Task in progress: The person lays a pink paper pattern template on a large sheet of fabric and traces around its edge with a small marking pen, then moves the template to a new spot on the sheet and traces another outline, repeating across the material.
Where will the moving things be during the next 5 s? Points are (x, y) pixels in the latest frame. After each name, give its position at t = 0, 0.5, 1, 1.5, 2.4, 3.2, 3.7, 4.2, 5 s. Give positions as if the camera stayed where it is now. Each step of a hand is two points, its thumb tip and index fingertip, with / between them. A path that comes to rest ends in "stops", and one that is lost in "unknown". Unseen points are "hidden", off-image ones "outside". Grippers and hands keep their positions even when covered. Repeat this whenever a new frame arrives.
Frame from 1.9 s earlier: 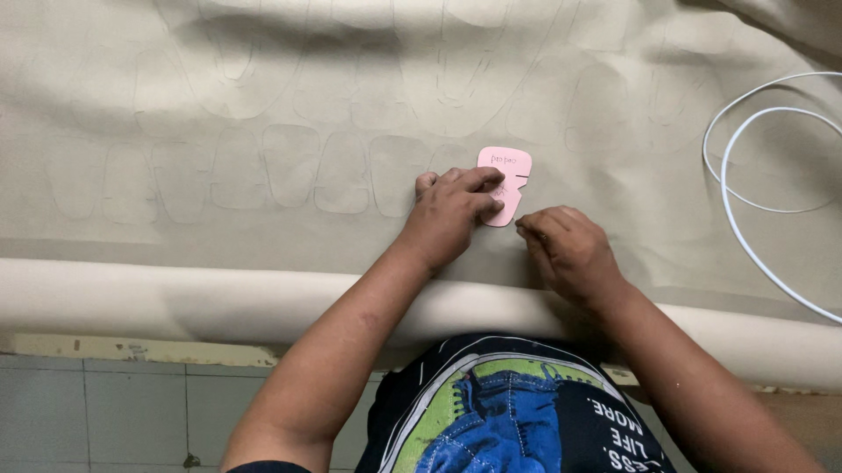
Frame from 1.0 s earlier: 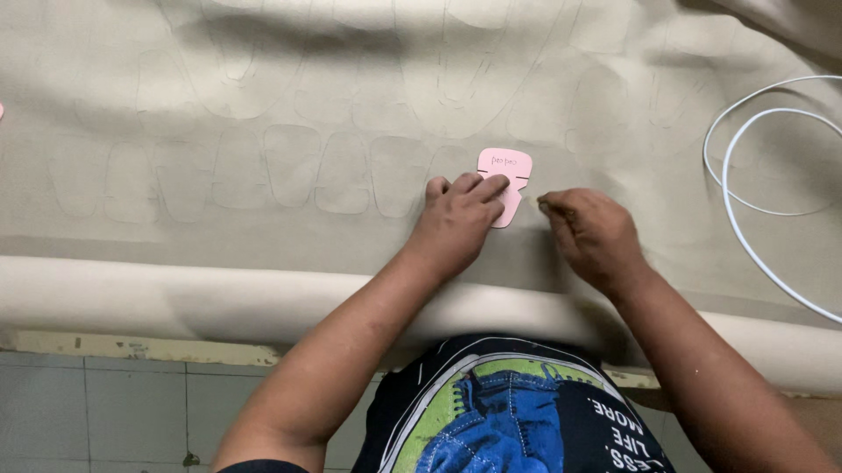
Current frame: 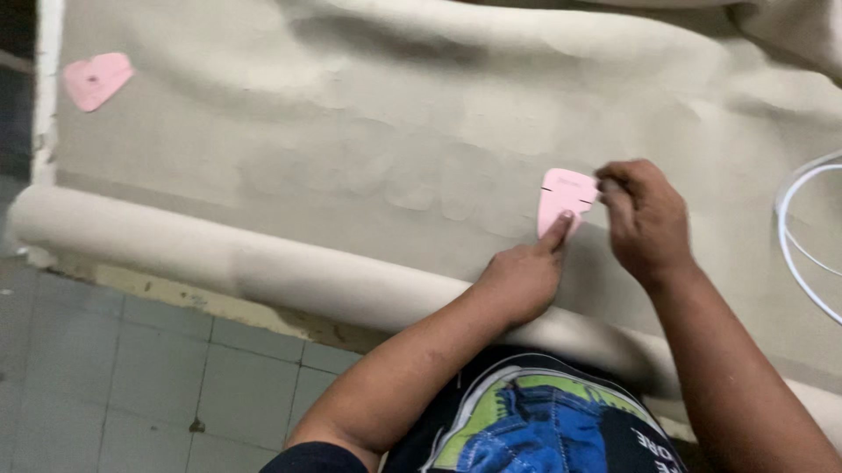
pink paper pattern template: (564, 205) (564, 203) (564, 203) (564, 203) (564, 203) (571, 212) (599, 232) (604, 228) (604, 226)
small marking pen: (603, 188) (715, 210) (714, 214) (712, 214) (700, 218) (614, 193) hidden hidden hidden
left hand: (549, 265)/(562, 221) (327, 213)/(320, 196) (255, 180)/(224, 156) (306, 178)/(300, 151) (455, 218)/(451, 180) (480, 239)/(488, 200) (543, 260)/(555, 216) (555, 262)/(571, 220) (562, 261)/(569, 235)
right hand: (610, 187)/(602, 176) (701, 217)/(691, 227) (709, 221)/(705, 223) (703, 224)/(706, 222) (690, 216)/(699, 219) (588, 202)/(605, 194) (584, 275)/(604, 251) (588, 269)/(615, 238) (602, 268)/(617, 238)

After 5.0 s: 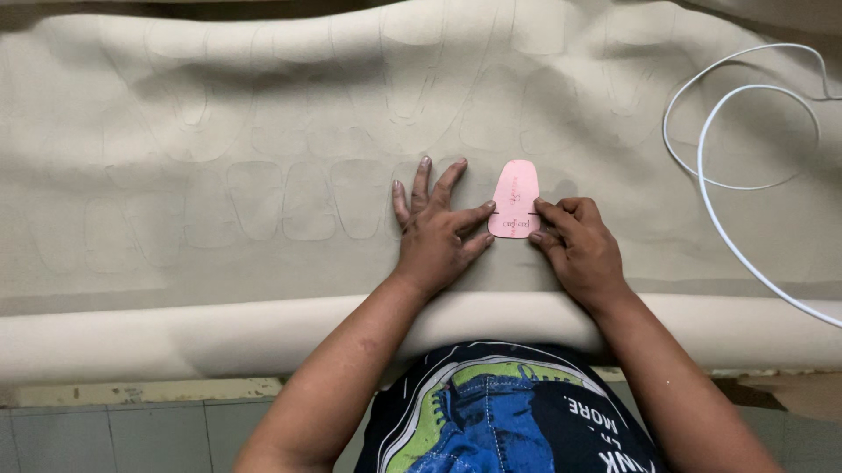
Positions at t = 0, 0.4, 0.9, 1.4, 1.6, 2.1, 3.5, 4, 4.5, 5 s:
small marking pen: hidden hidden hidden hidden hidden hidden (510, 200) (527, 157) (537, 160) (559, 168)
left hand: (493, 242)/(493, 214) (492, 242)/(492, 217) (492, 241)/(489, 220) (491, 238)/(489, 221) (490, 237)/(497, 216) (513, 268)/(503, 214) (520, 271)/(516, 240) (518, 261)/(519, 217) (522, 228)/(525, 196) (508, 233)/(520, 200)
right hand: (533, 237)/(539, 204) (530, 242)/(544, 206) (532, 227)/(540, 218) (537, 227)/(540, 218) (535, 231)/(540, 219) (542, 200)/(534, 192) (504, 210)/(503, 202) (510, 172)/(512, 168) (525, 164)/(526, 163) (551, 172)/(550, 167)

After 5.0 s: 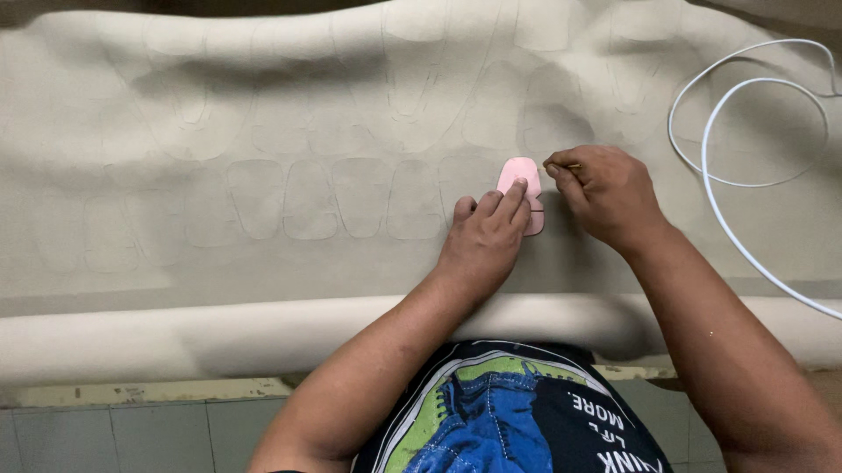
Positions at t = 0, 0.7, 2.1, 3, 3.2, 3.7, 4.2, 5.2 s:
small marking pen: (563, 166) (571, 203) (569, 221) (563, 218) (566, 221) (560, 238) (517, 246) (525, 240)
left hand: (510, 231)/(523, 198) (505, 230)/(519, 204) (500, 231)/(519, 204) (502, 225)/(516, 213) (497, 226)/(516, 214) (501, 226)/(515, 215) (501, 220)/(506, 216) (496, 251)/(502, 219)
right hand: (554, 170)/(554, 164) (561, 199)/(560, 196) (561, 223)/(561, 218) (557, 219)/(555, 214) (560, 222)/(559, 217) (559, 236)/(560, 232) (522, 253)/(521, 245) (528, 246)/(528, 240)

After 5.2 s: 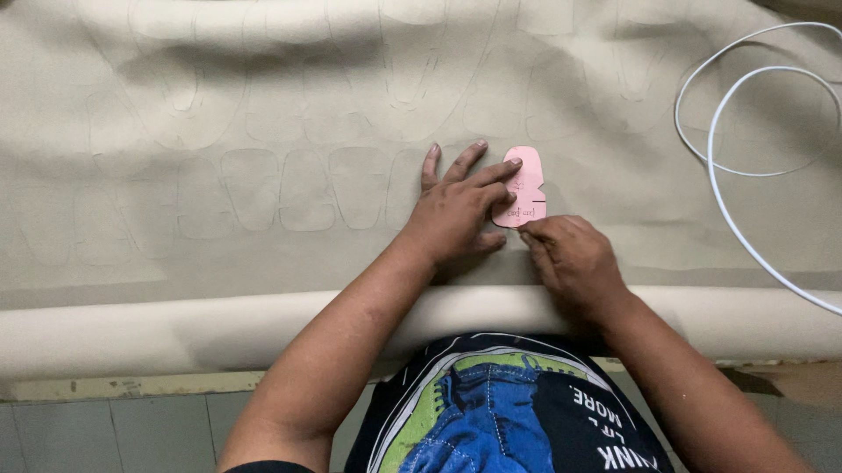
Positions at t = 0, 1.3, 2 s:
pink paper pattern template: (521, 188) (660, 169) (659, 166)
left hand: (497, 243)/(503, 210) (229, 237)/(213, 229) (157, 245)/(103, 232)
right hand: (529, 238)/(529, 231) (677, 150)/(683, 145) (684, 153)/(677, 155)

